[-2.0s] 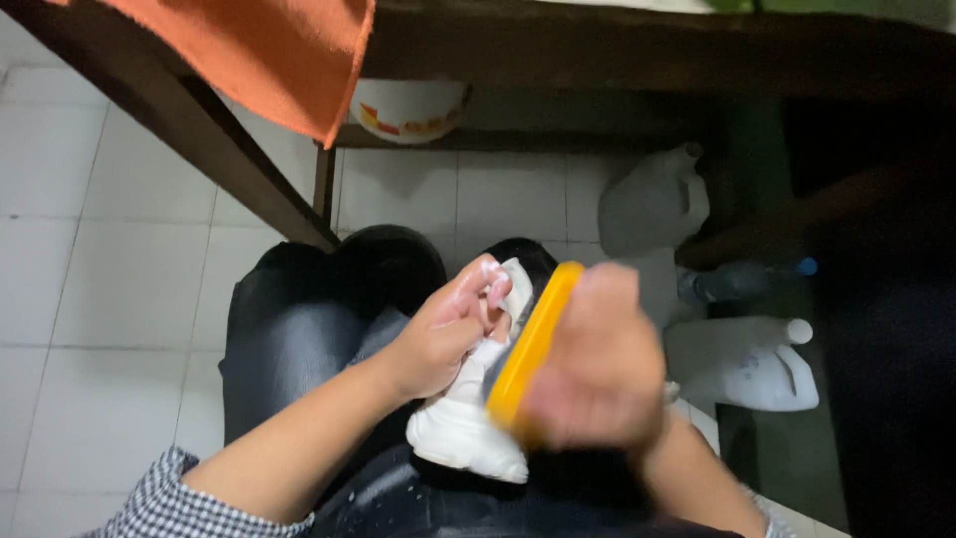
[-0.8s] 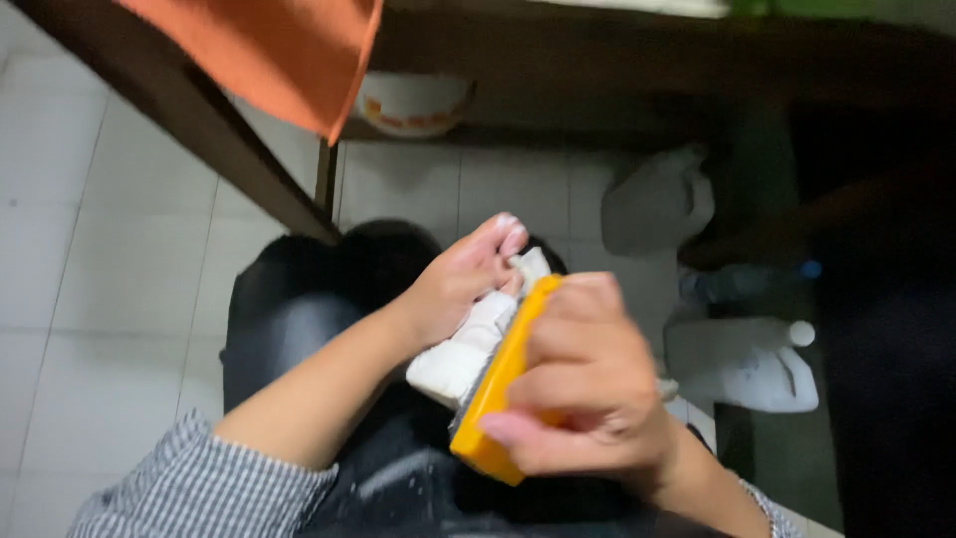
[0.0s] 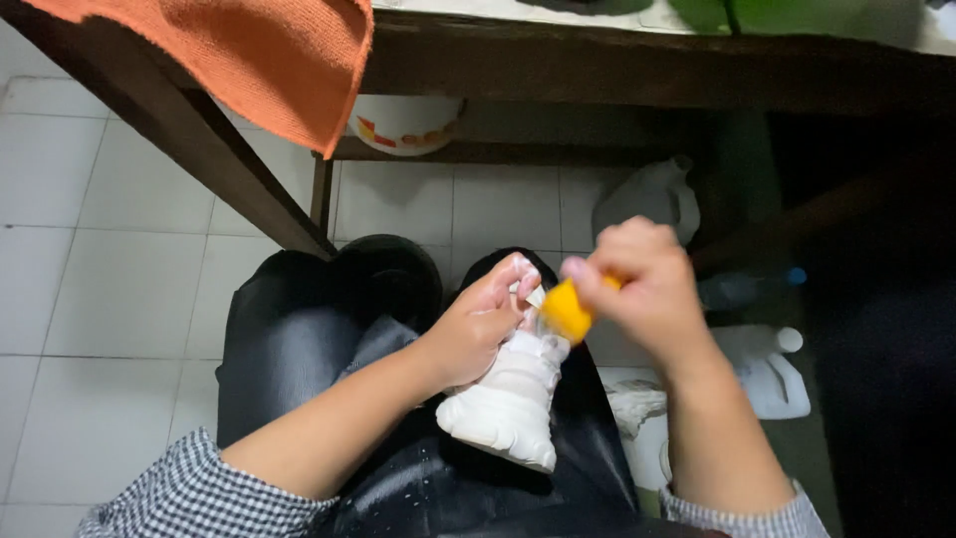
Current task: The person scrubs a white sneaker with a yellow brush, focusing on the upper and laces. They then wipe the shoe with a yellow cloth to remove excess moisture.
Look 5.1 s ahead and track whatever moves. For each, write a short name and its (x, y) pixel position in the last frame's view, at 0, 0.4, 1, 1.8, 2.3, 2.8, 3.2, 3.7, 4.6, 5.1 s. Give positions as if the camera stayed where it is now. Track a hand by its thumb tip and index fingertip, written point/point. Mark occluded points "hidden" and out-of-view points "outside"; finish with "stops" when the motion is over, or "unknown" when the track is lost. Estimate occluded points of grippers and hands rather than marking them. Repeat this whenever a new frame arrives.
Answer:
white sneaker: (508, 392) (519, 383) (532, 386) (510, 355) (504, 361) (502, 337) (497, 389) (509, 364) (500, 408) (512, 357)
yellow scrub brush: (571, 306) (591, 306) (598, 300) (611, 297) (553, 313) (488, 364) (506, 342) (552, 310) (482, 330) (578, 282)
left hand: (529, 313)/(530, 293) (523, 308)/(525, 286) (516, 309)/(525, 296) (506, 319)/(496, 308) (502, 292)/(503, 317) (511, 300)/(498, 324) (514, 298)/(506, 320) (501, 296)/(493, 312) (511, 265)/(511, 317) (509, 272)/(504, 315)
right hand: (567, 266)/(592, 298) (587, 262)/(610, 295) (595, 264)/(623, 295) (605, 278)/(633, 309) (557, 284)/(580, 310) (467, 393)/(477, 407) (510, 331)/(523, 341) (555, 280)/(579, 308) (454, 343)/(476, 352) (574, 254)/(585, 271)

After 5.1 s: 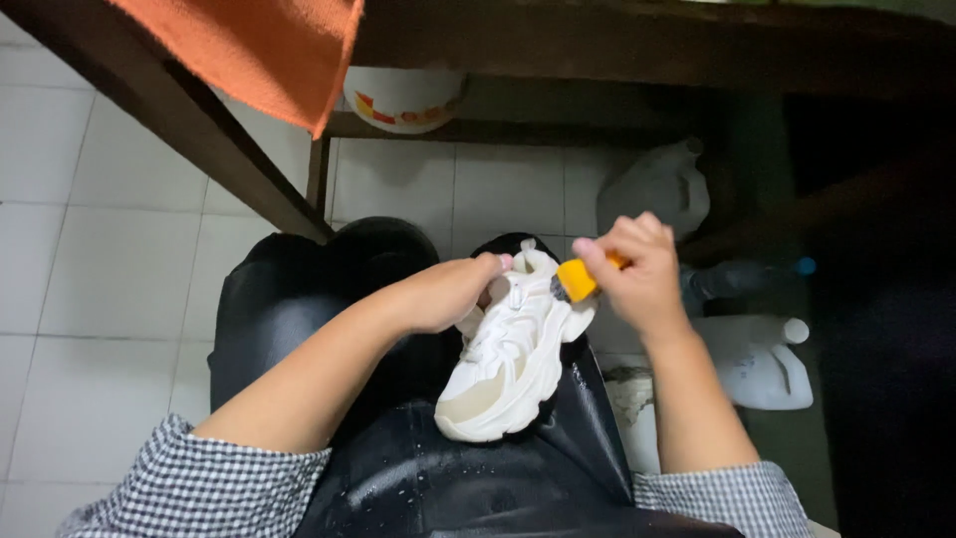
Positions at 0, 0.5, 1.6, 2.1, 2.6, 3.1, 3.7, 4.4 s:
white sneaker: (512, 351) (507, 321) (529, 308) (503, 359) (510, 348) (484, 355) (509, 348) (503, 367)
yellow scrub brush: (583, 275) (487, 375) (465, 405) (526, 313) (560, 257) (525, 314) (556, 283) (523, 296)
left hand: (511, 264)/(504, 307) (487, 294)/(483, 307) (483, 297)/(483, 301) (505, 261)/(503, 295) (502, 252)/(507, 291) (501, 259)/(498, 293) (509, 266)/(507, 291) (517, 248)/(543, 310)
right hand: (579, 246)/(590, 263) (456, 416)/(506, 422) (417, 439)/(462, 437) (530, 283)/(549, 303) (559, 226)/(582, 248) (517, 301)/(534, 323) (562, 251)/(575, 276) (504, 260)/(550, 282)

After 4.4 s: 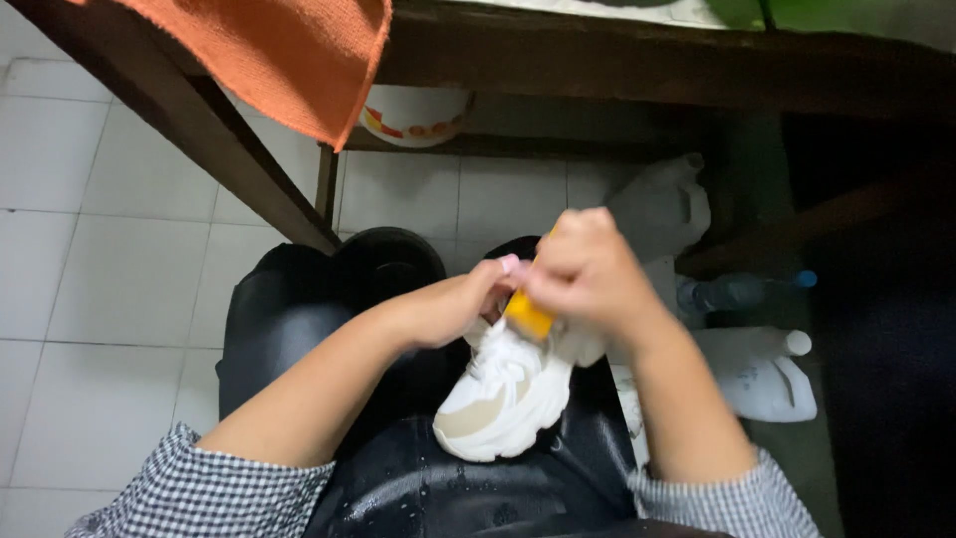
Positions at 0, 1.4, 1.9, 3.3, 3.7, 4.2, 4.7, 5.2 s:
white sneaker: (511, 374) (495, 426) (504, 367) (579, 336) (766, 263) (788, 232) (564, 330) (610, 320)
yellow scrub brush: (532, 303) (504, 334) (554, 312) (729, 218) outside stops
yellow and grey cloth: hidden hidden hidden outside outside outside (806, 289) (552, 355)
left hand: (525, 257)/(550, 318) (520, 264)/(514, 340) (503, 259)/(508, 326) (589, 290)/(570, 296) (789, 188)/(756, 207) (797, 169)/(761, 183) (675, 239)/(634, 256) (552, 307)/(555, 327)
right hand: (513, 268)/(558, 290) (478, 358)/(528, 376) (557, 277)/(570, 305) (701, 234)/(730, 240) (860, 33)/(919, 21) outside (697, 410)/(675, 372) (580, 433)/(542, 397)

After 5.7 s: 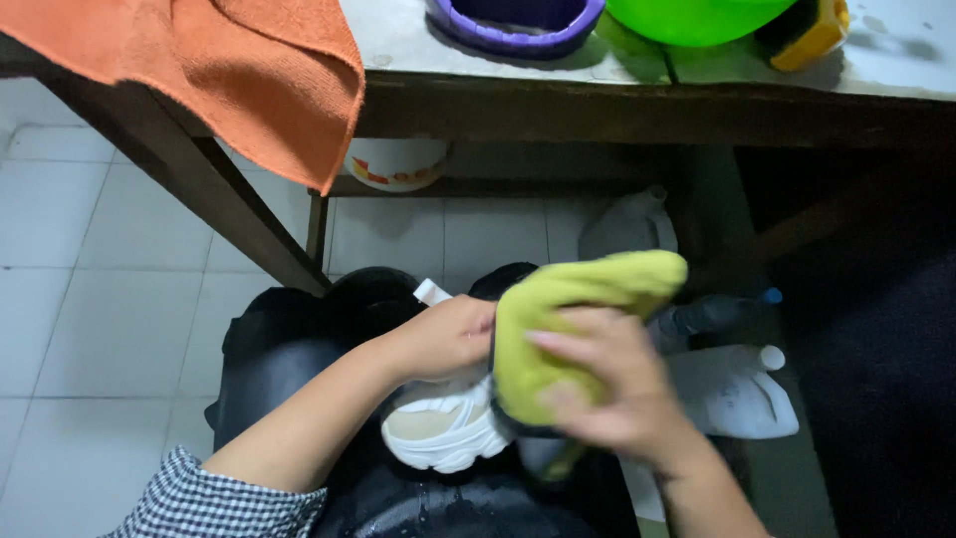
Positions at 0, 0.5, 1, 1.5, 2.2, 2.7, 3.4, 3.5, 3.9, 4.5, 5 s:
white sneaker: (456, 418) (500, 304) (482, 323) (596, 358) (472, 428) (410, 323) (443, 335) (455, 345) (465, 343) (393, 316) (433, 340)
yellow and grey cloth: (560, 336) (578, 348) (540, 378) (484, 312) (461, 312) (571, 401) (521, 408) (523, 426) (524, 407) (664, 372) (521, 375)
left hand: (512, 339)/(518, 347) (427, 242)/(408, 171) (449, 344)/(416, 224) (483, 411)/(477, 243) (427, 349)/(452, 284) (358, 296)/(413, 253) (392, 318)/(442, 280) (419, 329)/(466, 275) (446, 320)/(457, 263) (422, 292)/(482, 279) (401, 275)/(473, 275)
right hand: (548, 394)/(537, 342) (575, 344)/(613, 306) (542, 389)/(574, 344) (467, 333)/(476, 274) (475, 373)/(458, 365) (640, 431)/(597, 400) (513, 477)/(513, 422) (528, 470)/(534, 413) (484, 423)/(502, 353) (640, 324)/(667, 337) (511, 365)/(503, 347)

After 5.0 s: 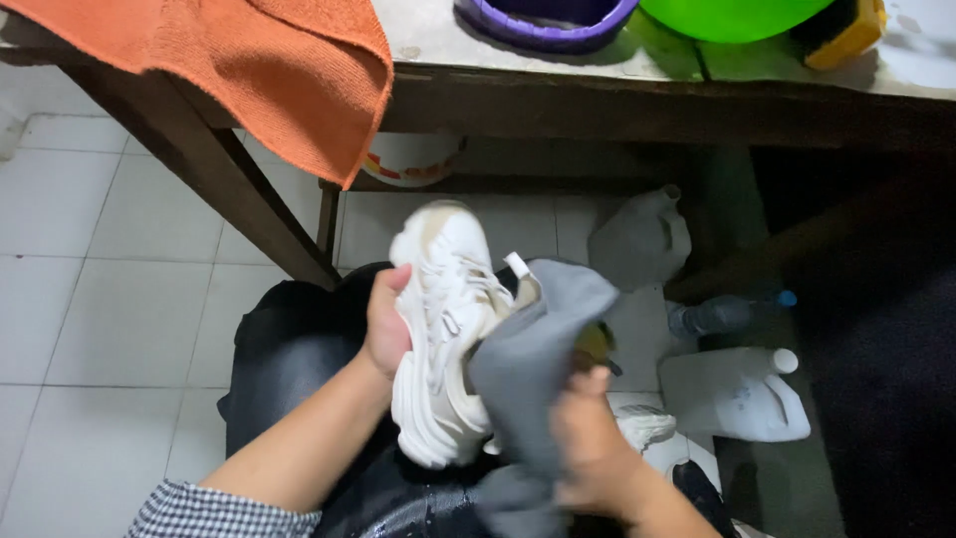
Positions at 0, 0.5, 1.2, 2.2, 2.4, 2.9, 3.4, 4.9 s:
white sneaker: (448, 336) (495, 315) (479, 281) (423, 270) (415, 278) (425, 306) (434, 322) (462, 290)
yellow and grey cloth: (538, 374) (582, 290) (563, 347) (487, 375) (476, 368) (537, 387) (610, 323) (587, 430)
left hand: (417, 270)/(489, 272) (530, 421)/(421, 264) (503, 345)/(401, 222) (371, 257)/(430, 230) (352, 260)/(407, 228) (334, 269)/(395, 227) (328, 269)/(396, 228) (431, 290)/(473, 238)
right hand: (526, 362)/(518, 344) (559, 297)/(565, 279) (556, 440)/(528, 385) (479, 424)/(460, 343) (472, 429)/(438, 367) (530, 351)/(521, 300) (543, 360)/(564, 302) (578, 370)/(546, 342)

